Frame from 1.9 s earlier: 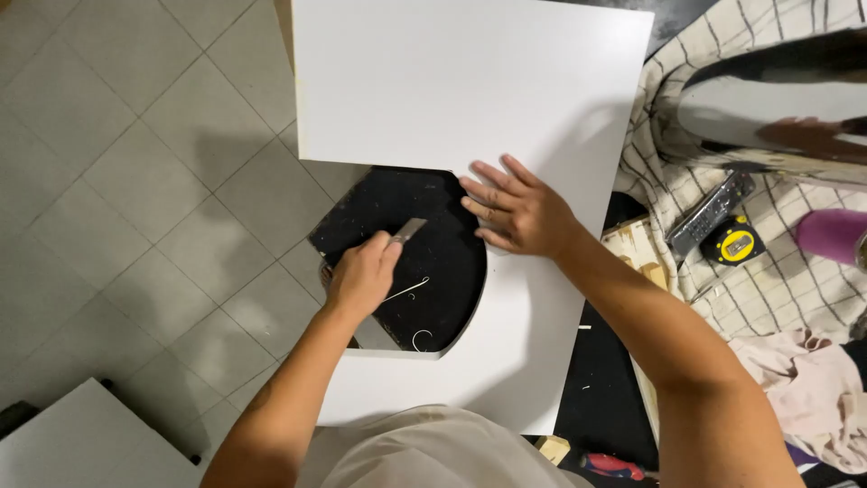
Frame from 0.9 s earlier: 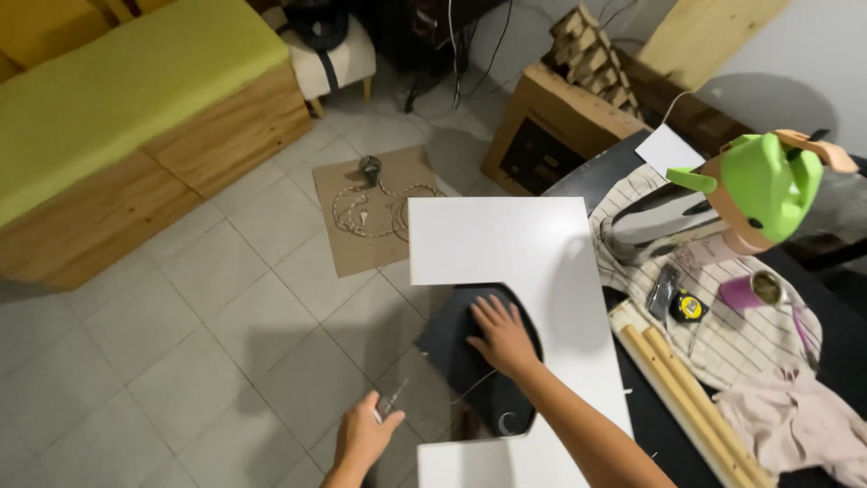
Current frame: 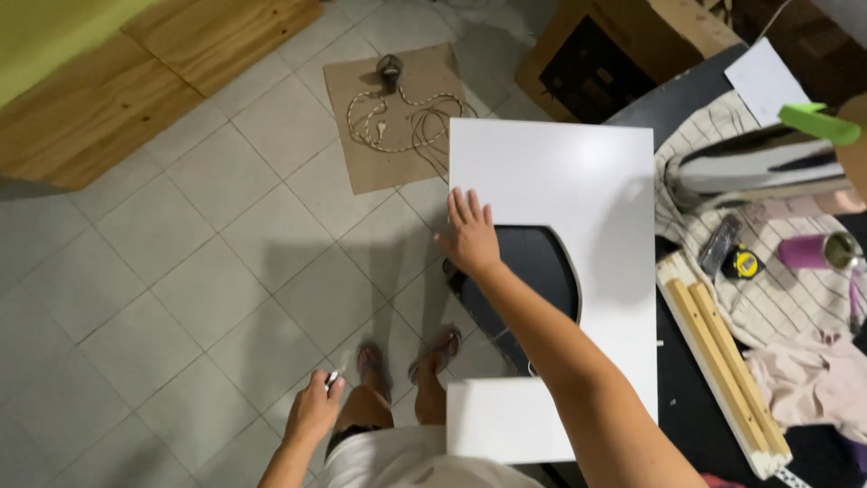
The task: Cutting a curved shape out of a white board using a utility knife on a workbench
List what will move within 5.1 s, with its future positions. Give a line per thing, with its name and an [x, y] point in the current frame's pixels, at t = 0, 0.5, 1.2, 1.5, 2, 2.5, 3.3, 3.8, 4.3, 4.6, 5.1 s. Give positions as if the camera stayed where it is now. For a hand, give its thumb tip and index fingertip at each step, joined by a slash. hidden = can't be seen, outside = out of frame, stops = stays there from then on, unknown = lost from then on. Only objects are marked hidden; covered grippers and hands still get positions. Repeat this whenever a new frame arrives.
utility knife: [329, 382] [356, 161] [416, 97] [416, 98] [413, 102] [441, 157] [442, 180] [436, 236] [411, 155] [416, 101] [417, 102]
left hand: [340, 381]/[329, 389] [397, 159]/[396, 159] [451, 116]/[452, 120] [450, 118]/[451, 122] [452, 120]/[451, 122] [460, 142]/[461, 137] [457, 154]/[454, 168] [450, 220]/[450, 232] [418, 139]/[417, 154] [452, 110]/[436, 115] [454, 117]/[440, 119]
right hand: [434, 237]/[449, 193] [446, 171]/[451, 143] [450, 150]/[469, 109] [450, 150]/[466, 113] [451, 151]/[467, 113] [471, 145]/[489, 132] [469, 141]/[490, 132] [466, 130]/[490, 129] [468, 140]/[488, 130] [467, 140]/[484, 126] [464, 143]/[468, 113]

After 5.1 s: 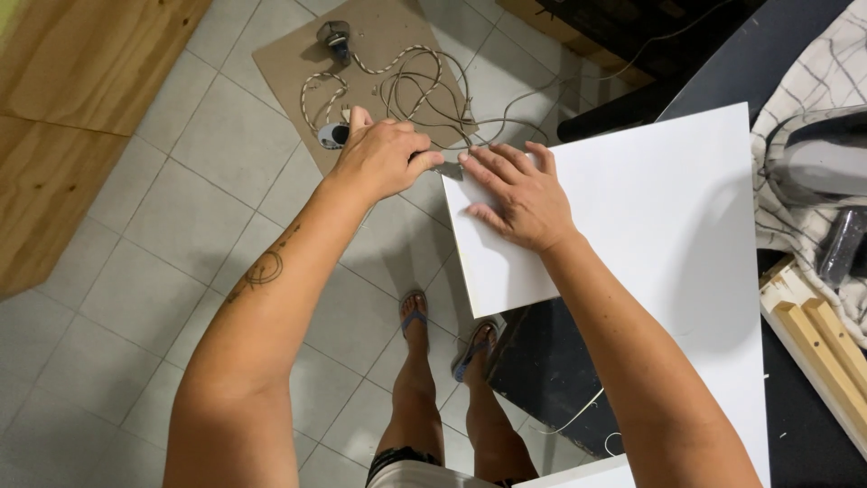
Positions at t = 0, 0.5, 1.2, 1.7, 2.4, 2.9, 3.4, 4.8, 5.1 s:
white board with curved cutout: [667, 268] [666, 265] [666, 266] [667, 266] [667, 268] [668, 279] [669, 284] stops
utility knife: [382, 146] [379, 172] [394, 207] [400, 229] [414, 271] [431, 323] [413, 271] [429, 332] [393, 302]
left hand: [441, 157]/[420, 159] [439, 170]/[417, 172] [443, 204]/[426, 206] [449, 225]/[429, 226] [458, 260]/[435, 270] [469, 315]/[448, 329] [453, 257]/[432, 266] [460, 321]/[443, 333] [404, 292]/[398, 295]
right hand: [466, 211]/[461, 158] [458, 231]/[453, 167] [467, 227]/[456, 198] [468, 225]/[464, 216] [476, 213]/[464, 204] [477, 215]/[463, 200] [479, 216]/[463, 202] [476, 219]/[462, 200] [468, 317]/[448, 269]

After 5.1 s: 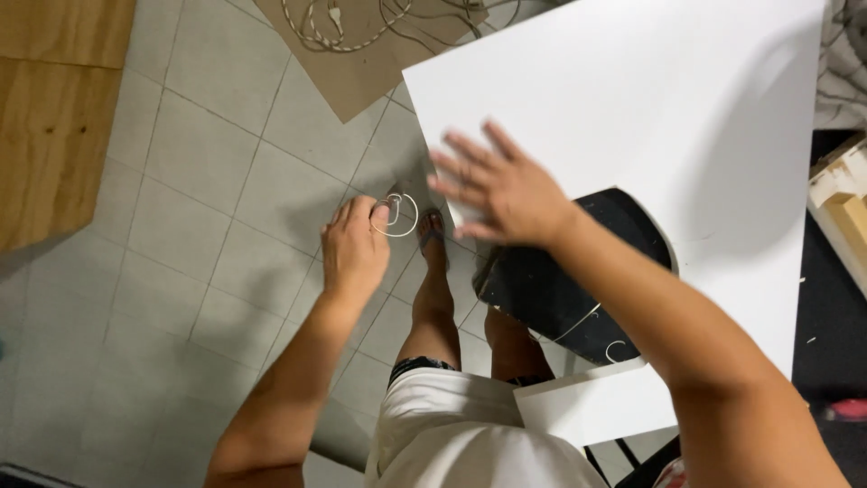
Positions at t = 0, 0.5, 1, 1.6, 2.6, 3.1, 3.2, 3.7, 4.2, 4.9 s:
white board with curved cutout: [684, 183] [681, 181] [680, 184] [682, 187] [678, 190] [670, 180] [670, 180] [670, 180] [665, 179] [665, 173]
utility knife: [373, 221] [391, 200] [397, 206] [405, 221] [409, 250] [384, 258] [382, 251] [373, 230] [350, 125] [367, 122]
left hand: [382, 209]/[378, 214] [428, 188]/[413, 196] [435, 196]/[419, 204] [443, 214]/[426, 220] [447, 238]/[432, 244] [390, 251]/[384, 262] [385, 247]/[380, 257] [378, 227]/[376, 239] [384, 104]/[375, 117] [413, 106]/[403, 115]
right hand: [448, 232]/[422, 181] [457, 248]/[439, 161] [465, 235]/[448, 171] [463, 235]/[449, 187] [462, 232]/[448, 211] [453, 253]/[443, 228] [450, 260]/[441, 233] [425, 281]/[409, 227] [416, 171]/[424, 73] [418, 185]/[427, 79]

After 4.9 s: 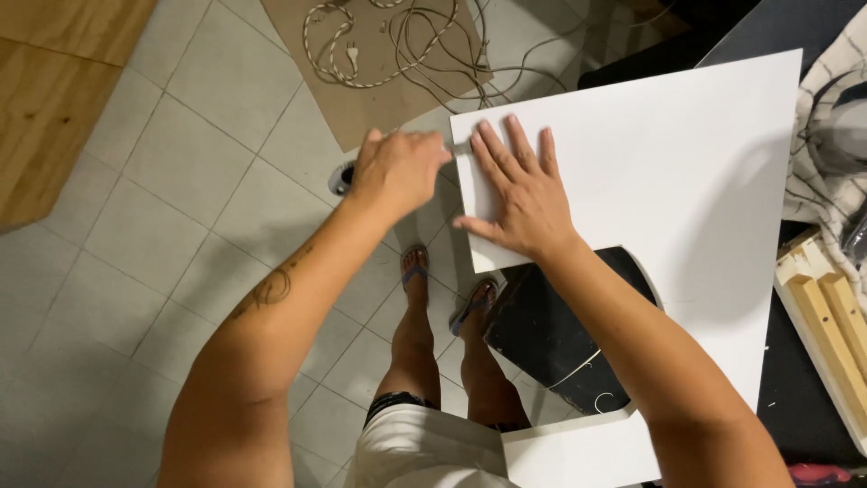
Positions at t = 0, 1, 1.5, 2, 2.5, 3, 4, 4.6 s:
white board with curved cutout: [672, 244] [674, 245] [675, 244] [672, 245] [672, 250] [670, 250] [668, 250] [691, 328]
utility knife: [400, 163] [411, 182] [417, 201] [421, 223] [423, 226] [423, 249] [429, 272] [410, 356]
left hand: [446, 155]/[433, 161] [456, 173]/[437, 180] [461, 194]/[443, 202] [465, 219]/[446, 224] [465, 220]/[447, 227] [465, 245]/[448, 250] [467, 265]/[449, 269] [422, 364]/[410, 360]
right hand: [446, 227]/[467, 134] [460, 245]/[480, 157] [462, 257]/[480, 175] [470, 280]/[485, 201] [472, 281]/[488, 205] [478, 299]/[488, 228] [496, 278]/[485, 239] [533, 405]/[538, 406]

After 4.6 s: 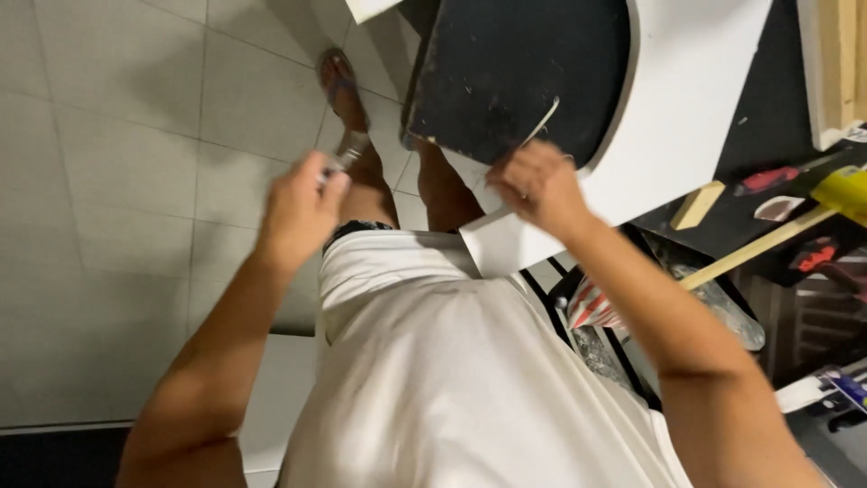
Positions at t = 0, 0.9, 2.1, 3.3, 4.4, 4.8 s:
white board with curved cutout: [684, 34] [684, 34] [644, 131] [645, 163] [660, 197] [682, 224]
utility knife: [329, 171] [417, 324] [437, 264] [446, 273] [452, 290] [438, 265]
left hand: [346, 177]/[332, 176] [435, 326]/[418, 318] [467, 252]/[448, 255] [470, 262]/[456, 268] [479, 277]/[466, 285] [462, 251]/[445, 258]
right hand: [488, 186]/[494, 185] [492, 294]/[480, 275] [612, 153]/[679, 116] [607, 147]/[670, 107] [603, 141]/[667, 107] [606, 149]/[674, 112]

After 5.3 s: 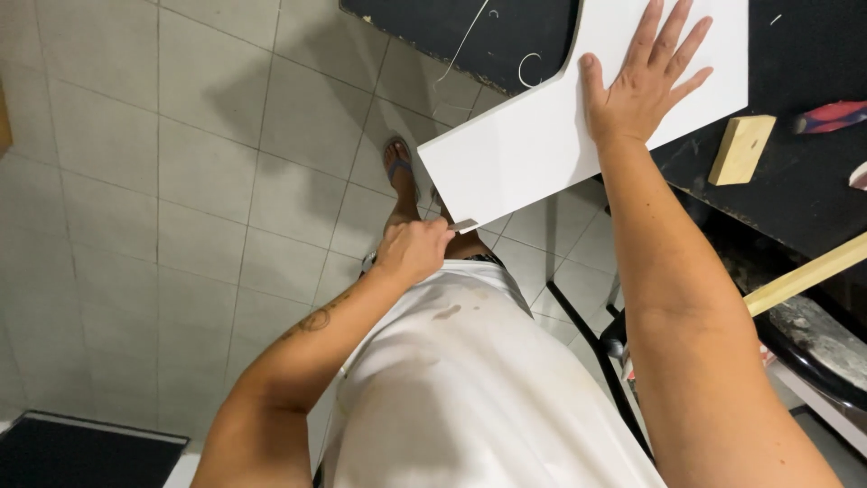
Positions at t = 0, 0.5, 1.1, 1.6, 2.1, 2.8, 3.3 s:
white board with curved cutout: [630, 30] outside outside outside outside outside outside
utility knife: [420, 241] [371, 204] [337, 210] [350, 199] [404, 186] [430, 221] [438, 231]
left hand: [447, 231]/[434, 240] [387, 202]/[375, 219] [349, 207]/[347, 223] [365, 198]/[358, 211] [430, 193]/[410, 197] [450, 198]/[432, 199] [460, 210]/[443, 212]
right hand: [583, 56]/[660, 0] [440, 180]/[469, 115] [509, 131]/[546, 79] [490, 139]/[526, 80] [583, 95]/[599, 41] outside outside

